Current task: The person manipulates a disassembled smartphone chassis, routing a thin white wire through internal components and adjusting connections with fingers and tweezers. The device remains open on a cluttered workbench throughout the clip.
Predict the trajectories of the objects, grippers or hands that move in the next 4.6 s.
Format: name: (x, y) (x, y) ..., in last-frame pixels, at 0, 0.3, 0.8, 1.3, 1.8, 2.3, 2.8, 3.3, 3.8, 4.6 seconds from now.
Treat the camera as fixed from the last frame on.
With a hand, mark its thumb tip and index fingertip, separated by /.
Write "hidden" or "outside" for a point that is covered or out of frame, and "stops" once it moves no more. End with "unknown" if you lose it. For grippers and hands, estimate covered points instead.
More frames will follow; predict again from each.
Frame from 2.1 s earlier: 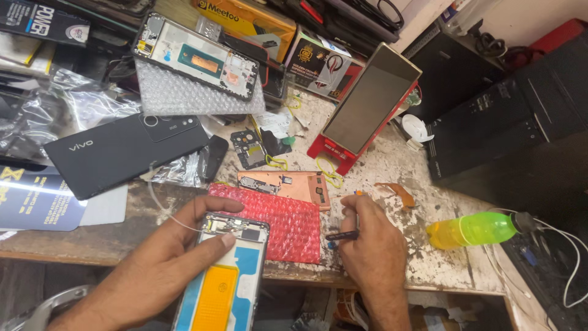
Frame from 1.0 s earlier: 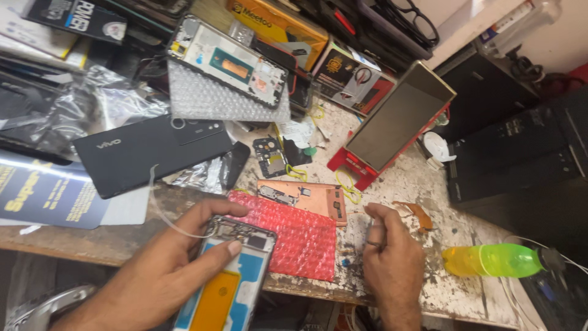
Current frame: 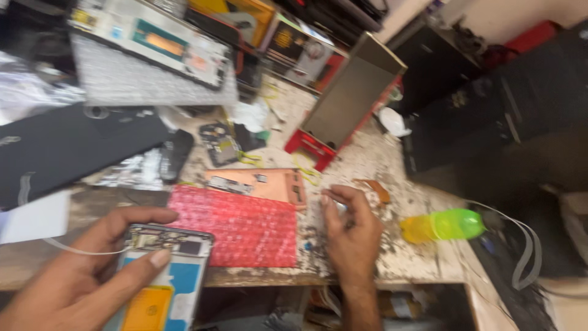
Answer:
open smartphone chassis with blue and orange patches and white wire: (156, 294) (166, 294) (165, 306) (186, 319) (182, 325) (177, 329) (182, 322) (183, 326) outside outside
black tweezers: (321, 226) (312, 227) (295, 229) (290, 234) stops
left hand: (162, 261)/(168, 225) (174, 255)/(178, 221) (182, 266)/(191, 226) (203, 284)/(205, 230) (203, 288)/(209, 230) (195, 297)/(202, 242) (189, 286)/(185, 252) (188, 277)/(210, 250) (189, 279)/(215, 247) (180, 284)/(211, 244)
right hand: (324, 198)/(332, 188) (323, 213)/(334, 199) (298, 236)/(308, 224) (214, 269)/(207, 245) (216, 267)/(208, 248) (214, 286)/(209, 272) (215, 276)/(215, 254) (216, 267)/(216, 248) (230, 279)/(223, 256) (224, 278)/(223, 255)

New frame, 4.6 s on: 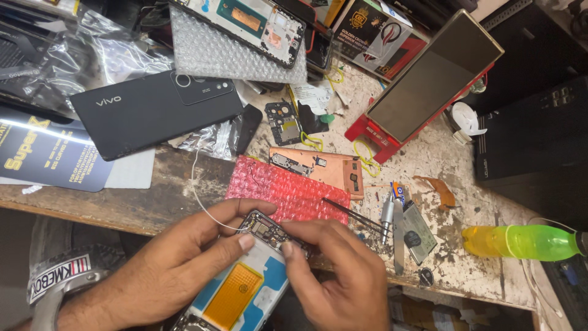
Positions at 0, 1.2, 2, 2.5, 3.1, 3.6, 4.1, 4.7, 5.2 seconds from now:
open smartphone chassis with blue and orange patches and white wire: (239, 286) (241, 287) (242, 290) (242, 287) (244, 288) (249, 277) (247, 272) (245, 275) (245, 277)
left hand: (247, 244)/(275, 213) (250, 251)/(269, 218) (252, 256)/(264, 220) (252, 249)/(263, 218) (264, 251)/(278, 217) (259, 246)/(278, 211) (253, 237)/(274, 208) (253, 237)/(264, 210) (255, 236)/(265, 227)
right hand: (287, 247)/(288, 224) (272, 246)/(269, 228) (273, 243)/(270, 232) (275, 242)/(272, 233) (271, 244)/(269, 223) (284, 235)/(275, 208) (295, 239)/(299, 219) (295, 249)/(291, 217) (285, 248)/(273, 224)

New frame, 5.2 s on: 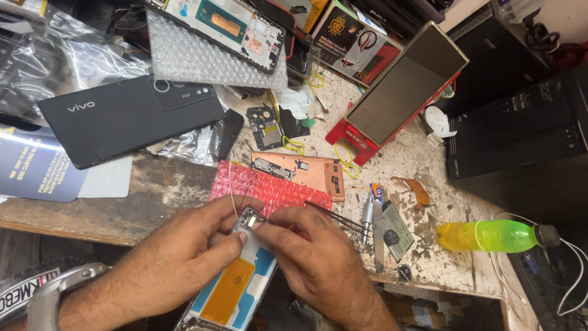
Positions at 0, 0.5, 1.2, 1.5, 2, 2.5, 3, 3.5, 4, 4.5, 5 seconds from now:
left hand: (241, 239)/(250, 230) (241, 240)/(248, 226) (238, 239)/(250, 210) (244, 243)/(253, 222) (241, 237)/(253, 217) (242, 234)/(254, 217) (242, 234)/(248, 219) (242, 234)/(249, 211) (240, 235)/(248, 208) (238, 238)/(251, 211) (238, 238)/(251, 222)
right hand: (271, 249)/(259, 226) (274, 242)/(275, 225) (277, 243)/(276, 221) (276, 242)/(278, 225) (277, 236)/(285, 224) (277, 235)/(283, 221) (277, 236)/(282, 222) (277, 235)/(283, 221) (268, 239)/(280, 220) (260, 236)/(271, 214) (261, 232)/(263, 217)

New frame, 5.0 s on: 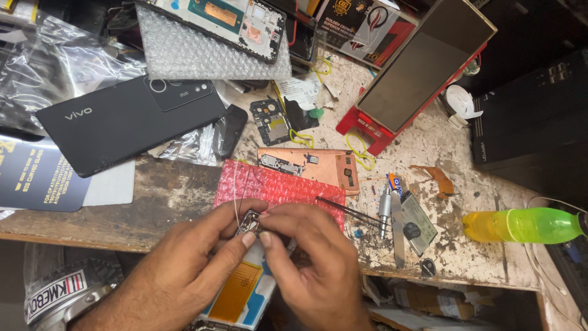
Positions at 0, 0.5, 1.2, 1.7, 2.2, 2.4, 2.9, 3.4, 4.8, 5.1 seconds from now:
left hand: (242, 242)/(256, 223) (249, 244)/(255, 219) (251, 243)/(258, 228) (245, 243)/(248, 238) (244, 244)/(250, 233) (246, 243)/(254, 224) (246, 241)/(251, 218) (243, 237)/(251, 224) (240, 248)/(247, 241) (241, 246)/(249, 237)
right hand: (265, 237)/(265, 221) (263, 232)/(263, 214) (264, 244)/(264, 224) (268, 228)/(261, 210) (262, 246)/(272, 220) (264, 245)/(273, 220) (263, 244)/(273, 220) (267, 247)/(276, 227) (265, 252)/(272, 226) (256, 245)/(263, 221)

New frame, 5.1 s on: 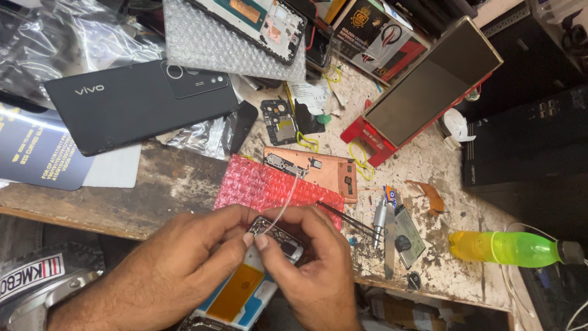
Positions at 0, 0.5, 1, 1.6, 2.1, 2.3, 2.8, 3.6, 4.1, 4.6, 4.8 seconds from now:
left hand: (249, 239)/(255, 231) (246, 249)/(248, 237) (252, 235)/(261, 232) (249, 237)/(250, 238) (251, 234)/(256, 232) (248, 235)/(255, 227) (248, 230)/(262, 230) (249, 231)/(260, 229) (245, 234)/(253, 236) (252, 232)/(262, 219) (252, 233)/(265, 226)
right hand: (262, 240)/(270, 216) (265, 240)/(273, 219) (269, 236)/(276, 216) (269, 230)/(276, 214) (273, 230)/(276, 211) (288, 238)/(287, 216) (290, 243)/(291, 223) (289, 253)/(287, 237) (287, 246)/(290, 227) (285, 246)/(292, 236) (288, 247)/(292, 233)

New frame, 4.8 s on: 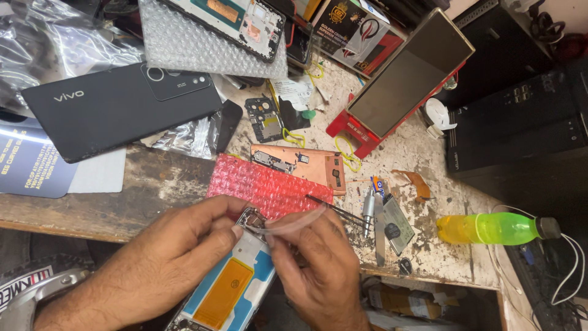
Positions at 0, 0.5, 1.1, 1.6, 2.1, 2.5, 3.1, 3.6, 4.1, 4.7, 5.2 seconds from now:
left hand: (238, 229)/(252, 222) (235, 230)/(243, 231) (237, 229)/(254, 228) (237, 227)/(250, 221) (238, 229)/(248, 220) (236, 230)/(246, 220) (239, 231)/(246, 219) (238, 230)/(247, 215) (236, 232)/(247, 219) (235, 238)/(244, 220) (234, 238)/(242, 218)

